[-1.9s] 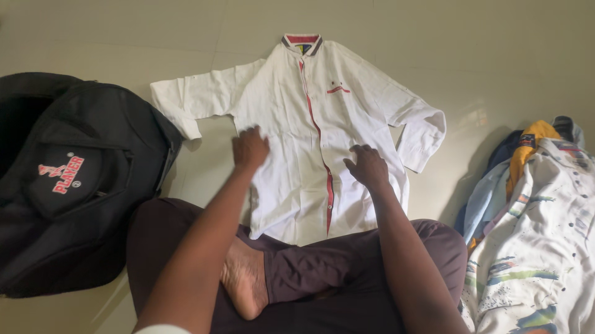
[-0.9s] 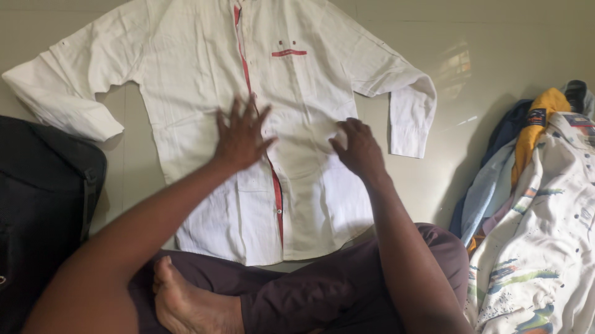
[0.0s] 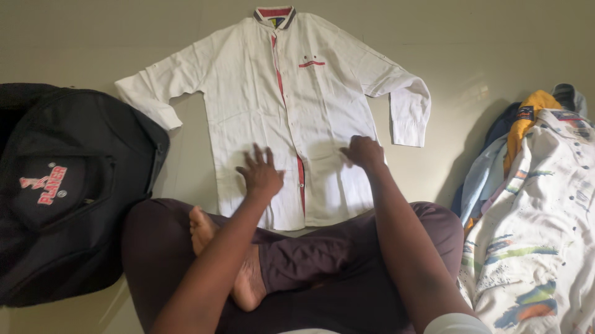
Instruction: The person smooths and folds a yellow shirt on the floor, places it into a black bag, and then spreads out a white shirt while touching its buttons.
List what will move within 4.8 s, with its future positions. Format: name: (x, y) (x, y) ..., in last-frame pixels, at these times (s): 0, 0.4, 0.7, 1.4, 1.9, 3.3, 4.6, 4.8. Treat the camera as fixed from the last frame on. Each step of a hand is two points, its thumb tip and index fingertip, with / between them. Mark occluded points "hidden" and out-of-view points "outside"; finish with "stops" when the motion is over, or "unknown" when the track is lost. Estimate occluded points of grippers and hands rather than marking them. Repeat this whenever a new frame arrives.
left hand: (284, 172)/(267, 147) (291, 189)/(282, 177) (297, 179)/(296, 177) stops
right hand: (339, 154)/(354, 155) (326, 176)/(336, 171) (307, 193)/(315, 180) (318, 179)/(319, 175) (311, 179)/(314, 176) (308, 180)/(307, 175) stops

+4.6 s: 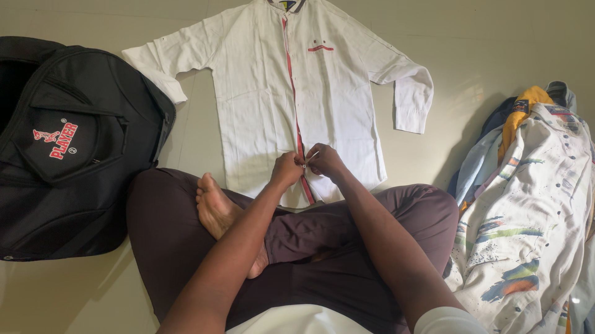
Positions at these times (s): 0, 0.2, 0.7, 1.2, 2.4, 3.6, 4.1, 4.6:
left hand: (301, 169)/(302, 164) (301, 168)/(302, 165) (302, 168)/(301, 164) (302, 168)/(302, 165) (299, 164)/(299, 161) (301, 193)/(277, 153) (295, 176)/(280, 146) (292, 138)/(290, 136)
right hand: (311, 164)/(310, 158) (310, 165)/(309, 159) (310, 164)/(309, 158) (309, 162)/(309, 158) (307, 169)/(307, 164) (329, 187)/(339, 144) (324, 158)/(332, 140) (301, 147)/(305, 140)

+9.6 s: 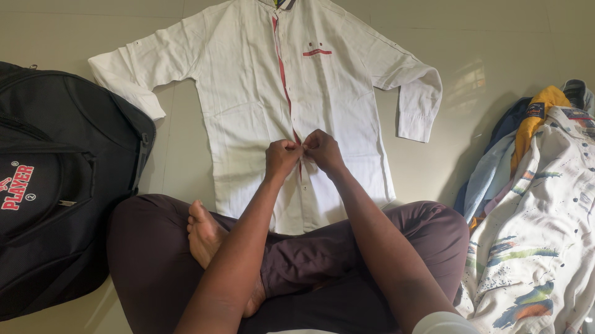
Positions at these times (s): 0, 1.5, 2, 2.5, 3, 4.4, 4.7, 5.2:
white shirt with red trim: (290, 110) (292, 112) (294, 121) stops
left hand: (301, 148)/(299, 149) (298, 164)/(285, 151) (310, 178)/(282, 142) (311, 172)/(284, 135) (293, 129)/(290, 127) (298, 138)/(294, 139) stops
right hand: (305, 150)/(307, 145) (299, 190)/(313, 181) (328, 168)/(347, 129) (321, 162)/(341, 127) (301, 139)/(303, 132) (309, 137)/(305, 134) (303, 137)/(300, 140) (308, 137)/(305, 132)

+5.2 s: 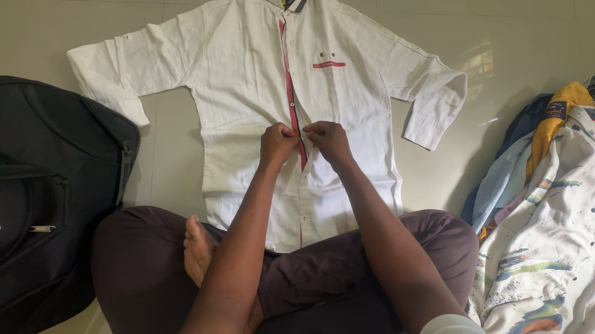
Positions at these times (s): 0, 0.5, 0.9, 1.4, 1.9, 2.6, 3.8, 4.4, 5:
white shirt with red trim: (296, 119) (295, 118) (295, 119) (296, 117) (295, 118) (296, 119) (294, 119) (295, 131) (296, 129)
left hand: (297, 139)/(294, 138) (297, 139)/(298, 134) (298, 140)/(299, 134) (299, 138)/(299, 135) (300, 137)/(297, 137) (298, 136)/(298, 136) (297, 139)/(288, 130) (303, 156)/(274, 129) (309, 152)/(279, 115)
right hand: (309, 137)/(306, 131) (306, 139)/(306, 126) (307, 135)/(313, 127) (307, 136)/(314, 127) (308, 135)/(313, 127) (304, 139)/(307, 132) (309, 137)/(310, 127) (320, 147)/(341, 117) (317, 136)/(334, 104)

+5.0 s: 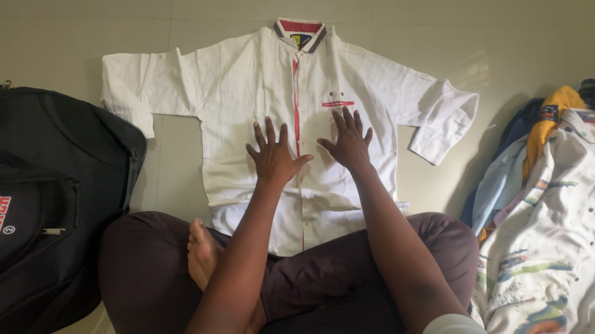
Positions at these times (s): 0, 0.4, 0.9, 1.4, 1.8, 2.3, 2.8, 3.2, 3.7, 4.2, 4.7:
left hand: (312, 160)/(282, 123) (307, 161)/(280, 124) (288, 134)/(288, 134) (297, 144)/(295, 142) (295, 144)/(295, 143) (302, 143)/(299, 143) (304, 141)/(301, 141) stops
right hand: (319, 144)/(337, 112) (318, 139)/(332, 116) (311, 140)/(312, 133) (301, 145)/(305, 143) (308, 144)/(311, 139) (311, 143)/(306, 141) (309, 139)/(306, 141) (313, 139)/(311, 135) stops

